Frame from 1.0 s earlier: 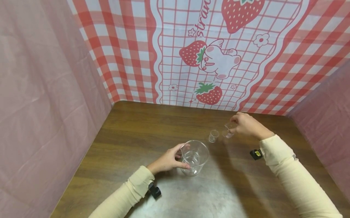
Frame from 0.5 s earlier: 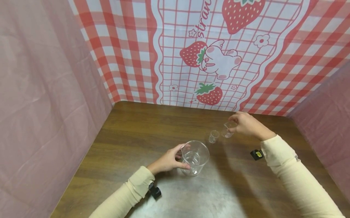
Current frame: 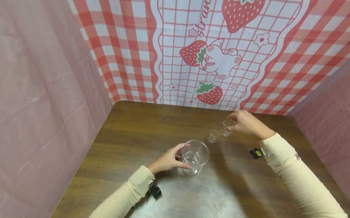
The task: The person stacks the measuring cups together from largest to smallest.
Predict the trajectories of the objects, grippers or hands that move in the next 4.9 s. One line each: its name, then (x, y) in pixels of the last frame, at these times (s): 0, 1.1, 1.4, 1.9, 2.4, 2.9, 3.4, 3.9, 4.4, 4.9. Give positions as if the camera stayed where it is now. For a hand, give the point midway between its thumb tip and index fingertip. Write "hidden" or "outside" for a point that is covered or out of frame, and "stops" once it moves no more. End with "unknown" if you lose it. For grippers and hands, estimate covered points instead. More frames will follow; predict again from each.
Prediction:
medium clear glass measuring cup: (227, 128) (224, 126) (223, 125) (220, 126) (216, 128) (209, 131) (204, 136) (200, 142) (198, 148) (196, 152)
right hand: (229, 124) (225, 123) (224, 123) (221, 124) (217, 125) (210, 129) (205, 134) (201, 139) (198, 145) (196, 149)

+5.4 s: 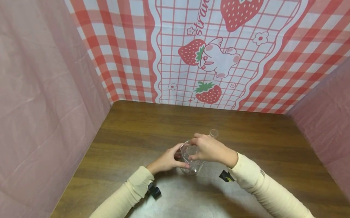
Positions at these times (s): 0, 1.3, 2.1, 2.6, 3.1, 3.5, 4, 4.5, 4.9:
medium clear glass measuring cup: (192, 154) (191, 161) stops
right hand: (192, 152) (189, 155) (191, 156) (190, 155) (188, 155) (188, 153) (189, 150) (191, 147) (193, 144)

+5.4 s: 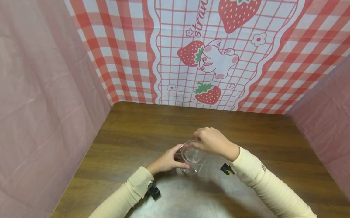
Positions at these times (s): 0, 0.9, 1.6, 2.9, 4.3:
right hand: (194, 142) (201, 131) (207, 129) (214, 130) (216, 134)

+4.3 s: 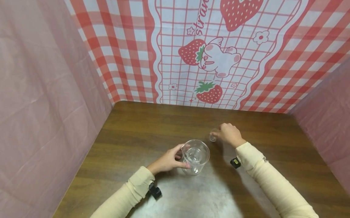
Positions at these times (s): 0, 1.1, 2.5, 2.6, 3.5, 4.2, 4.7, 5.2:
small clear glass measuring cup: (213, 136) (214, 136) (215, 132) (215, 132) (214, 129) (214, 126) (213, 125) (214, 123)
right hand: (218, 134) (219, 136) (219, 130) (218, 129) (216, 127) (217, 126) (216, 124) (217, 121)

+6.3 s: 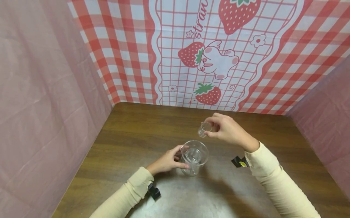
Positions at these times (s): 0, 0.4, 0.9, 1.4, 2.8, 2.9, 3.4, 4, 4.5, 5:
small clear glass measuring cup: (205, 129) (202, 132) (200, 136) (198, 139) (195, 149) (195, 149) (193, 153) (192, 156) (192, 159) (193, 160)
right hand: (208, 129) (205, 132) (203, 136) (200, 139) (198, 148) (198, 149) (197, 152) (197, 155) stops

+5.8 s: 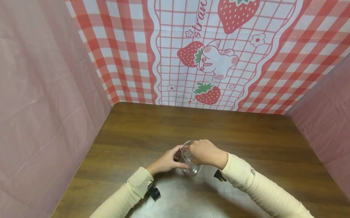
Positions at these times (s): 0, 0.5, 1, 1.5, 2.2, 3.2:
right hand: (195, 156) (192, 153) (192, 150) (193, 147) (196, 143) (202, 144)

